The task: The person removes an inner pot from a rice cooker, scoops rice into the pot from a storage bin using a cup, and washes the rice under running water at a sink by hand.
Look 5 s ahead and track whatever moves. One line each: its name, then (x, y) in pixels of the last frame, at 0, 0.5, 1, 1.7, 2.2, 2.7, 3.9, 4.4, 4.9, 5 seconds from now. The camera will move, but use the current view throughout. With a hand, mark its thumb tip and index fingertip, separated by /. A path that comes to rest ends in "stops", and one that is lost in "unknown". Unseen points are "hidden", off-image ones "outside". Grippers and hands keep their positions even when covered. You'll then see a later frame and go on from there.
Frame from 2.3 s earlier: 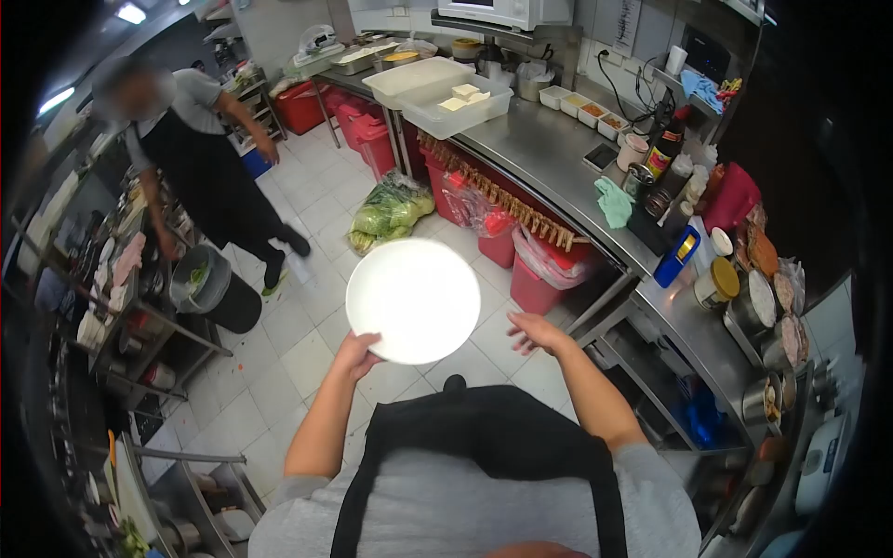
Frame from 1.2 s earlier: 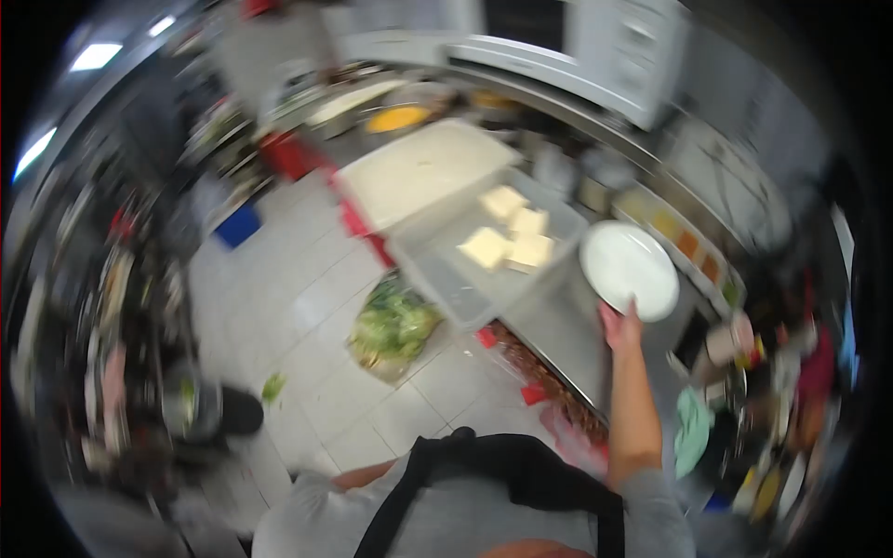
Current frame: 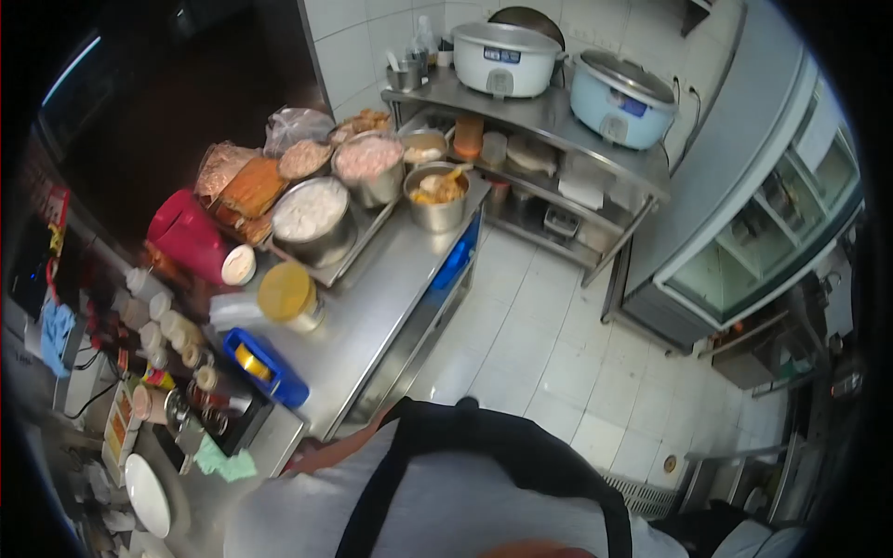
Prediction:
metal rice cooker inner pot: (508, 38) (508, 38) (508, 38) (506, 35) outside (523, 27) outside hidden hidden hidden
left hand: (405, 424)/(399, 415) (595, 189)/(599, 169) (493, 40)/(479, 44) (462, 32)/(458, 33) (466, 3)/(449, 2) (534, 14)/(520, 10) outside unknown
right hand: (553, 449)/(571, 438) (628, 284)/(643, 273) (575, 51)/(574, 33) (551, 15)/(549, 18) outside outside outside outside unknown

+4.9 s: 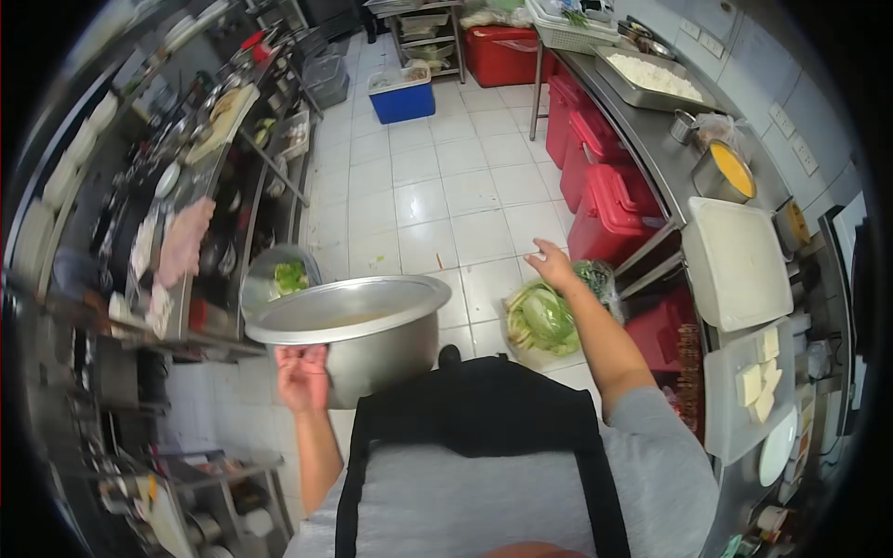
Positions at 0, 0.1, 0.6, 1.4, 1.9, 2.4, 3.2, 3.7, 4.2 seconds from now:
metal rice cooker inner pot: (352, 332) (361, 244) (466, 121) (516, 107) (486, 97) (474, 93) (478, 75) (473, 77) (484, 84)
large red rice bin with plastic liner: (586, 160) (586, 160) (586, 160) (586, 160) (586, 160) (586, 160) (561, 165) (566, 155) (566, 155)
large red bin lid with label: (597, 138) (597, 138) (597, 138) (597, 138) (597, 138) (593, 135) (568, 137) (565, 118) (570, 115)
smaller red storage bin: (600, 230) (600, 230) (604, 214) (595, 163) stops
left hand: (292, 361)/(288, 334) (314, 265)/(313, 243) (412, 110)/(417, 107) (477, 89)/(480, 91) (453, 89)/(453, 92) (441, 80)/(442, 84) (447, 69)/(448, 71) (445, 73)/(445, 75) (456, 78)/(454, 81)
right hand: (525, 258)/(536, 242) (524, 241)/(542, 225) (572, 192)/(592, 187) (587, 214)/(584, 214) (543, 150)/(543, 157) (602, 158)/(599, 153) (567, 159)/(551, 172) (585, 130)/(576, 138) (595, 123)/(587, 132)

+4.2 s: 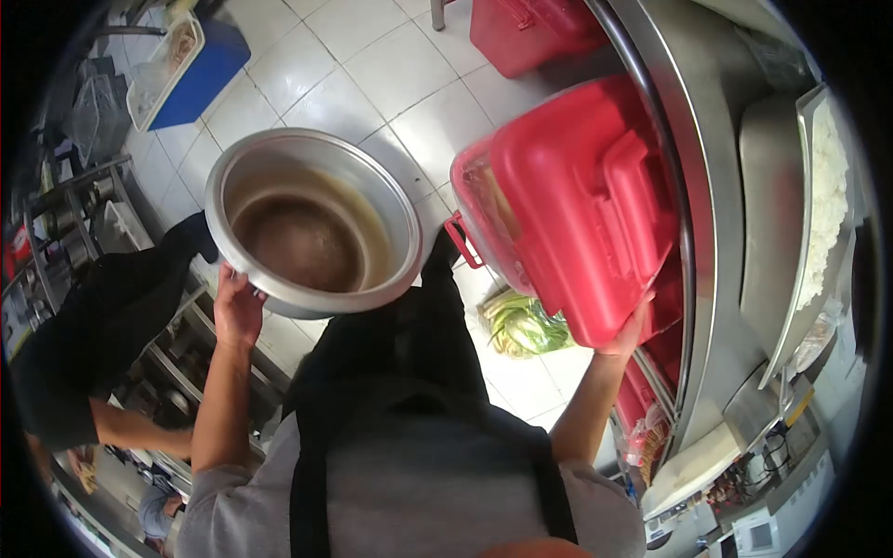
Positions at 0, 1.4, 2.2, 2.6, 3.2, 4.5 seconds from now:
metal rice cooker inner pot: (314, 223) (258, 228) (308, 226) (300, 227) (301, 227) (405, 324)
large red bin lid with label: (593, 206) (531, 164) (545, 17) (575, 41) stops
smaller red bin lid: (640, 297) (640, 297) (640, 297) (640, 297) (640, 297) (663, 279)
left hand: (241, 278)/(240, 255) (201, 284)/(200, 263) (223, 289)/(223, 274) (220, 291)/(219, 270) (221, 268)/(222, 241) (351, 366)/(345, 348)
right hand: (654, 295)/(626, 267) (615, 249)/(600, 215) (606, 57)/(604, 48) (542, 51)/(550, 49) (627, 357)/(620, 343) (664, 323)/(662, 303)

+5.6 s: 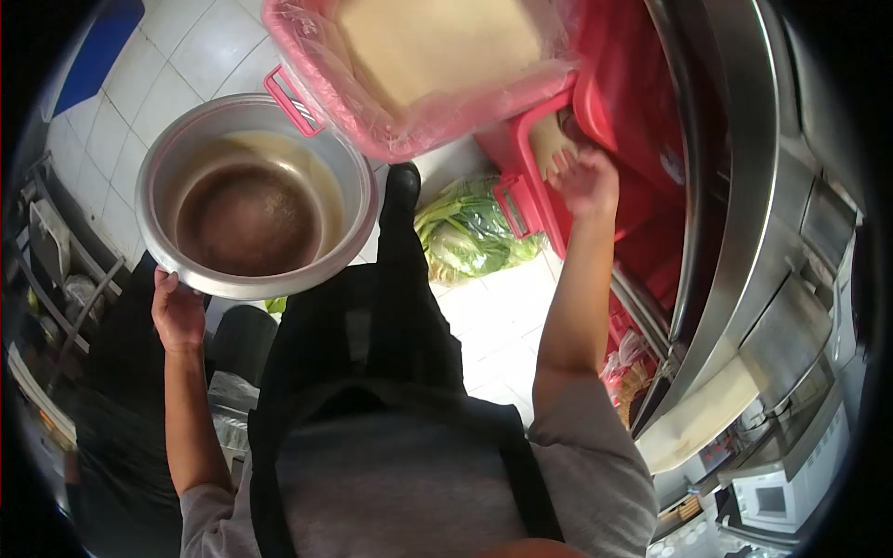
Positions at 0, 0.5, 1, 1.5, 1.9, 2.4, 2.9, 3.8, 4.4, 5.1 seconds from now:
metal rice cooker inner pot: (257, 197) (237, 195) (172, 247) hidden (188, 124) (218, 134) (215, 140) (212, 132) (159, 145) (212, 130)
steel measuring cup: (572, 126) (583, 162) (590, 194) (620, 283) (564, 75) outside outside (479, 22) hidden outside
left hand: (169, 280)/(171, 257) (159, 272)/(161, 257) (92, 329)/(93, 308) unknown
right hand: (584, 145)/(576, 145) (566, 97)/(596, 103) (588, 191)/(610, 182) (645, 322)/(631, 262) (630, 81)/(599, 55) outside (407, 12)/outside (522, 42)/(528, 23) unknown

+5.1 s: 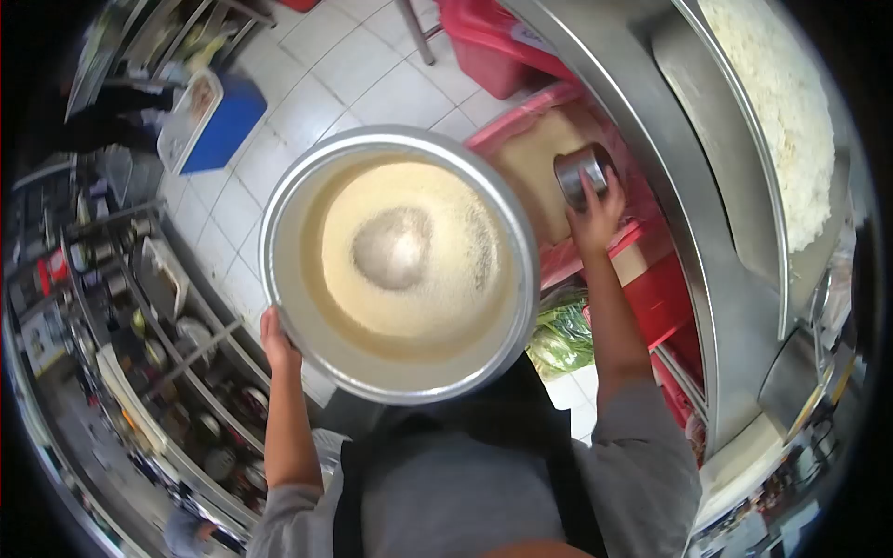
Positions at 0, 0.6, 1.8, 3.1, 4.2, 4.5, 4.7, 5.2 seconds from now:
metal rice cooker inner pot: (399, 264) (397, 266) (392, 270) (396, 270) (398, 267) (399, 268) (400, 268) (386, 279)
steel measuring cup: (585, 176) (522, 180) (547, 253) (567, 243) (507, 178) (523, 187) (571, 195) (420, 305)
left hand: (272, 309)/(277, 304) (271, 315)/(278, 311) (271, 320)/(277, 319) (272, 322)/(278, 317) (273, 320)/(280, 317) (273, 322)/(281, 319) stops
right hand: (572, 210)/(581, 173) (521, 185)/(521, 165) (529, 298)/(545, 295) (583, 292)/(622, 215) (503, 188)/(515, 163) (540, 196)/(536, 172) (596, 213)/(598, 181) (459, 347)/(437, 373)

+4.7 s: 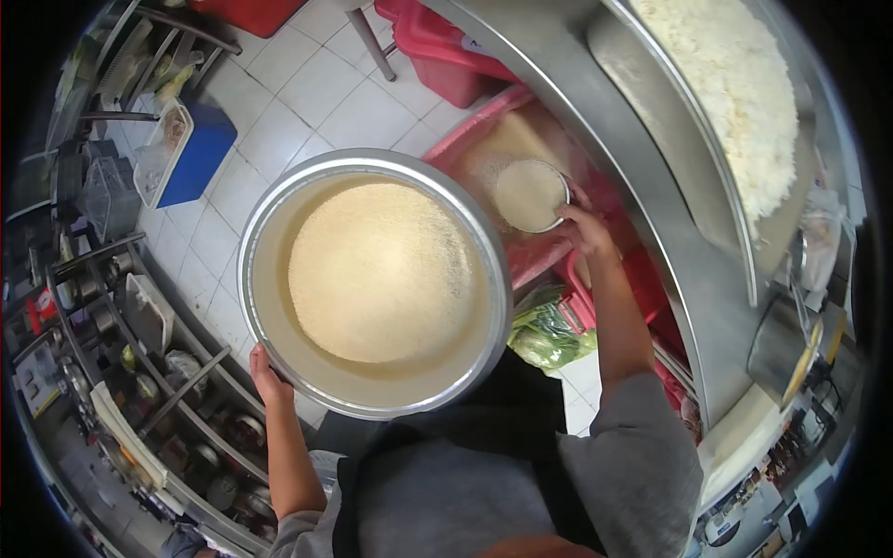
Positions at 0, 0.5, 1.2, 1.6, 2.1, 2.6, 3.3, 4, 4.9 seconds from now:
steel measuring cup: (532, 195) (385, 313) (508, 160) (478, 190) (541, 233) (505, 265) (468, 184) (525, 245) (557, 212)
left hand: (259, 345)/(265, 343) (260, 348)/(267, 348) (261, 347)/(267, 345) (262, 350)/(268, 348) (265, 350)/(269, 343) (261, 351)/(267, 349) (261, 350)/(266, 344) (257, 349)/(262, 346) (241, 306)/(246, 299)
right hand: (557, 210)/(557, 179) (427, 348)/(406, 374) (500, 174)/(507, 145) (487, 199)/(483, 177) (566, 275)/(591, 212) (503, 310)/(497, 320) (464, 194)/(463, 176) (543, 297)/(579, 238) (571, 246)/(588, 232)

